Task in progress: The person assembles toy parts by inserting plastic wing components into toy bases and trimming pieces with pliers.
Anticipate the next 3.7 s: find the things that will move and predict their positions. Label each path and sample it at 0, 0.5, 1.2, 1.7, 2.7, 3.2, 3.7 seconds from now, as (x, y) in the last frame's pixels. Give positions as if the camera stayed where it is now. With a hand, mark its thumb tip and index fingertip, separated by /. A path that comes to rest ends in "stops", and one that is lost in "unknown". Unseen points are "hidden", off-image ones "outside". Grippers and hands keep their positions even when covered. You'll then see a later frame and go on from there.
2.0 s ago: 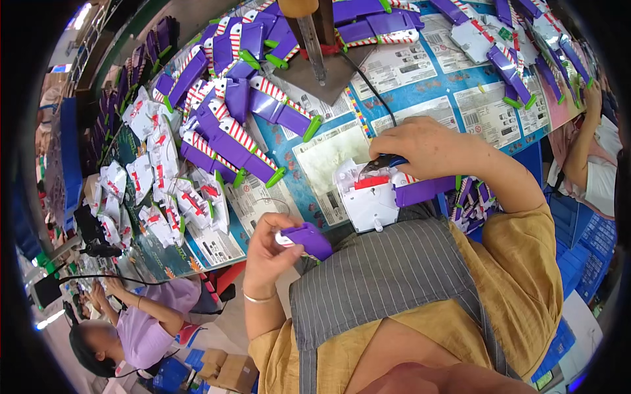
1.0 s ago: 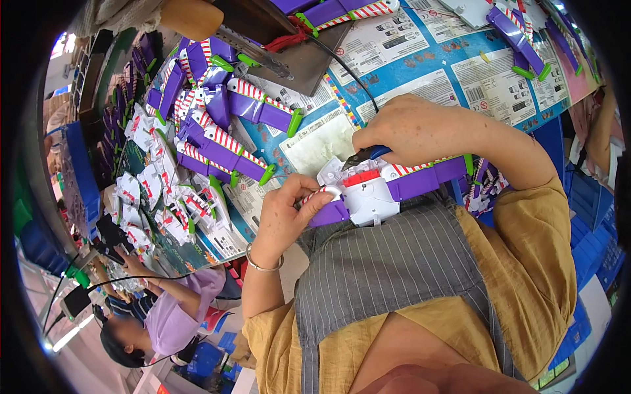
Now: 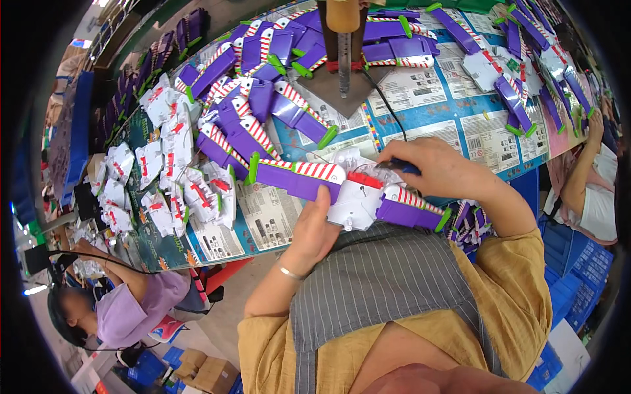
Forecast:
blue-handled cutting pliers: (396, 165) (367, 150) (361, 134) (351, 108) (352, 105) (353, 106) (374, 162)
white toy base with red tab: (357, 197) (361, 192) (346, 177) (326, 144) (325, 141) (349, 174) (370, 204)
purple wing with striped edge: (296, 178) (303, 170) (291, 145) (284, 97) (287, 98) (302, 142) (316, 180)
left hand: (323, 187)/(343, 172) (331, 181)/(340, 166) (316, 156)/(325, 144) (289, 114)/(314, 106) (289, 111)/(318, 103) unknown
right hand: (402, 171)/(388, 160) (399, 147)/(394, 141) (382, 131)/(381, 129) (369, 114)/(369, 109) (374, 111)/(368, 110) (368, 114)/(364, 107) (398, 159)/(396, 152)

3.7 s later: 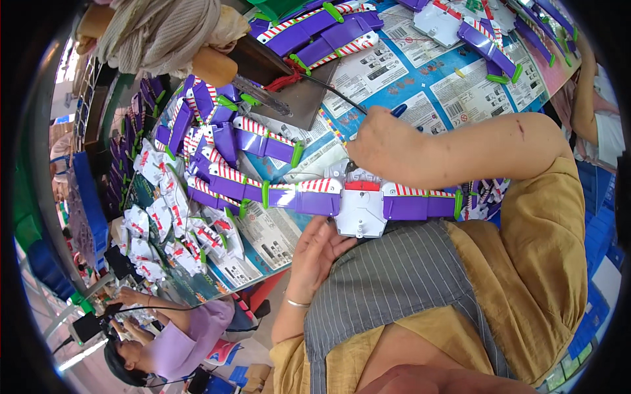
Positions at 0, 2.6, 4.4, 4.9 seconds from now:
blue-handled cutting pliers: (355, 164) (396, 28) (401, 210) (383, 199)
white toy base with red tab: hidden (319, 185) (315, 201) (325, 187)
purple wing with striped edge: hidden (345, 39) (378, 242) (382, 162)
left hand: (325, 226)/(336, 206) (348, 218)/(347, 201) (332, 227)/(328, 232) (327, 200)/(294, 174)
right hand: (379, 153)/(375, 146) (393, 31)/(389, 16) (384, 230)/(367, 218) (381, 182)/(372, 182)

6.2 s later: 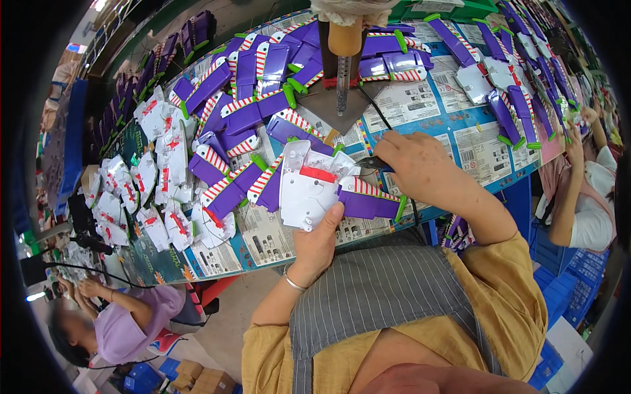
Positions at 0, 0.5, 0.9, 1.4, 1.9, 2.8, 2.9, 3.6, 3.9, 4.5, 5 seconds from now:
blue-handled cutting pliers: (376, 164) (360, 157) (349, 134) (343, 115) (341, 117) (364, 127) (377, 154) (438, 165) (377, 192) (374, 195) (373, 189)
white toy base with red tab: (311, 189) (312, 177) (302, 154) (294, 133) (296, 136) (315, 149) (335, 182) (350, 200) (344, 202) (362, 224) (366, 224)
purple wing with striped edge: (373, 200) (372, 198) (362, 183) (357, 165) (359, 162) (375, 172) (386, 205) (397, 220) (394, 222) (414, 218) (414, 215)
purple wing with striped edge: (269, 183) (269, 183) (269, 183) (269, 183) (269, 183) (269, 183) (269, 183) (272, 217) (282, 254) (313, 268) (341, 232)
left hand: (339, 208)/(323, 183) (337, 196)/(318, 174) (322, 167)/(312, 149) (317, 149)/(301, 129) (325, 150)/(306, 131) (342, 166)/(328, 147) (355, 209)/(342, 181) (274, 228)/(276, 215) (278, 262)/(282, 257) (290, 276)/(251, 231) (319, 227)/(322, 216)
right hand: (390, 171)/(384, 156) (390, 155)/(386, 148) (369, 133)/(369, 129) (368, 123)/(364, 118) (365, 125)/(364, 120) (378, 130)/(375, 124) (392, 151)/(391, 150) (437, 166)/(423, 144) (390, 197)/(364, 166) (392, 199)/(358, 182) (390, 196)/(371, 185)

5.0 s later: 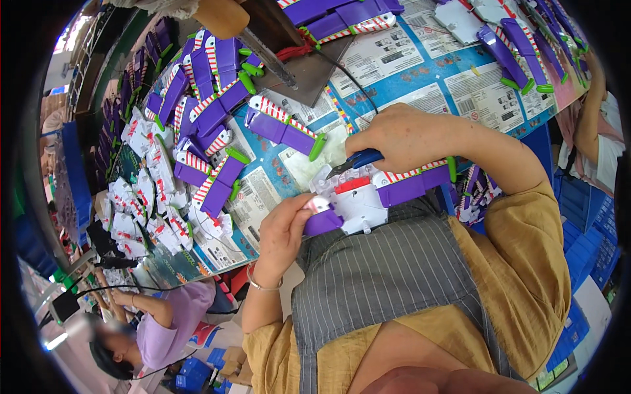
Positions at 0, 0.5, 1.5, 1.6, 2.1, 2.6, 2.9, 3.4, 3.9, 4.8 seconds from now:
blue-handled cutting pliers: (360, 160) (355, 163) (366, 143) (354, 135) (350, 126) (325, 89) (325, 89) (324, 89) (329, 89) (370, 156)
white toy base with red tab: (357, 199) (358, 200) (345, 192) (347, 192) (332, 182) (297, 137) (297, 137) (298, 139) (300, 137) (362, 203)
purple wing with striped edge: (414, 181) (414, 184) (404, 195) (404, 199) (397, 195) (375, 153) (375, 152) (377, 151) (382, 148) (426, 203)
purple wing with striped edge: (320, 217) (323, 208) (260, 201) (263, 199) (239, 177) (246, 86) (250, 76) (250, 79) (250, 82) (298, 208)
left hand: (309, 209)/(312, 196) (311, 207)/(309, 195) (308, 183)/(319, 163) (310, 183)/(319, 163) (299, 165)/(306, 149) (254, 119)/(287, 105) (249, 119)/(282, 102) (250, 123)/(281, 105) (251, 121)/(282, 104) (353, 213)/(349, 184)
right hand: (380, 164)/(358, 155) (381, 165)/(358, 156) (394, 135)/(382, 125) (382, 122)/(375, 114) (377, 121)/(374, 116) (353, 98)/(345, 85) (350, 101)/(344, 89) (348, 102)/(344, 89) (348, 104)/(343, 87) (403, 151)/(397, 145)

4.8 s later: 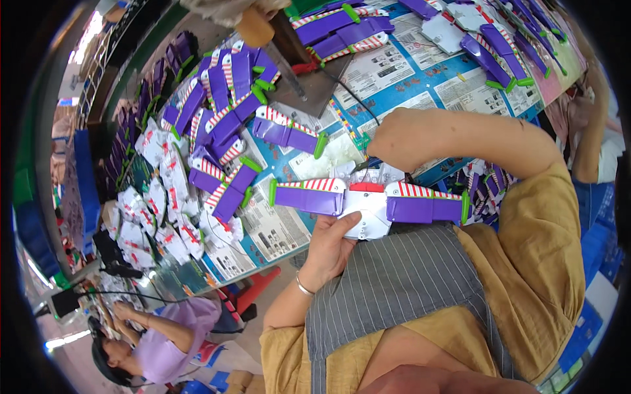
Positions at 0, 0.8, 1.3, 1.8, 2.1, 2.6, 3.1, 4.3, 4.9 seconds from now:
blue-handled cutting pliers: (371, 163) (362, 159) (436, 144) (449, 90) (454, 61) (457, 22) (382, 41) (455, 160) (392, 188)
white toy base with red tab: (366, 207) (354, 198) (386, 179) hidden hidden hidden hidden hidden hidden
purple wing with striped edge: (426, 204) (410, 198) (440, 192) hidden hidden hidden hidden hidden hidden
purple wing with striped edge: (308, 196) (288, 197) (306, 168) hidden hidden hidden hidden hidden hidden
white toy base with red tab: hidden hidden hidden (168, 200) (172, 174) (276, 197) (346, 191) (321, 193) (321, 203)
purple wing with striped edge: (353, 39) (353, 39) (353, 39) (353, 39) (353, 39) (353, 39) (347, 42) (417, 165) (369, 190)
left hand: (358, 216)/(353, 190) (335, 196)/(322, 174) (368, 182)/(353, 149) (236, 195)/(221, 180) (194, 184)/(177, 169) (289, 225)/(287, 210) (343, 177)/(339, 146) (343, 207)/(309, 182) (331, 197)/(303, 161)
right hand: (401, 156)/(395, 151) (392, 149)/(383, 140) (422, 155)/(405, 137) (518, 18)/(512, 12) (516, 15)/(509, 10) (444, 20)/(440, 14) (387, 51)/(371, 21) (428, 174)/(426, 152) (383, 189)/(369, 182)

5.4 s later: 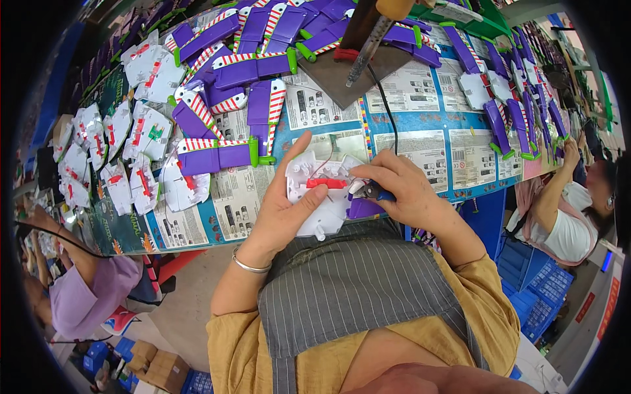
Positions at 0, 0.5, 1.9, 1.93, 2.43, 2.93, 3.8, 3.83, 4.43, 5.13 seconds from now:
blue-handled cutting pliers: (375, 192) (379, 157) (351, 121) (350, 115) (350, 100) (349, 101) (368, 126) (376, 139) (394, 164) (375, 156)
white toy base with red tab: (319, 194) (299, 164) (293, 122) (295, 119) (298, 89) (306, 95) (315, 134) (323, 150) (327, 173) (344, 185)
purple wing with striped edge: (363, 202) (357, 187) (344, 171) (348, 167) (355, 140) (369, 135) (373, 170) (373, 188) (371, 207) (399, 200)
purple wing with striped edge: (265, 118) (265, 118) (265, 118) (265, 118) (265, 118) (265, 118) (265, 118) (265, 118) (286, 104) (291, 140)
purple wing with striped edge: (217, 156) (217, 156) (217, 156) (217, 156) (217, 156) (217, 156) (217, 156) (217, 156) (217, 156) (233, 176)
left hand: (325, 185)/(307, 138) (325, 187)/(312, 159) (314, 144)/(299, 121) (314, 140)/(302, 119) (310, 112)/(299, 91) (327, 118)/(312, 98) (337, 162)/(313, 133) (340, 179)/(314, 145) (293, 133)/(289, 113) (242, 172)/(223, 153)
right hand: (370, 195)/(357, 169) (378, 170)/(376, 145) (377, 120)/(373, 113) (375, 118)/(372, 111) (360, 112)/(364, 99) (360, 114)/(363, 101) (383, 132)/(381, 123) (390, 141)/(387, 133) (396, 173)/(387, 140) (384, 168)/(374, 145)

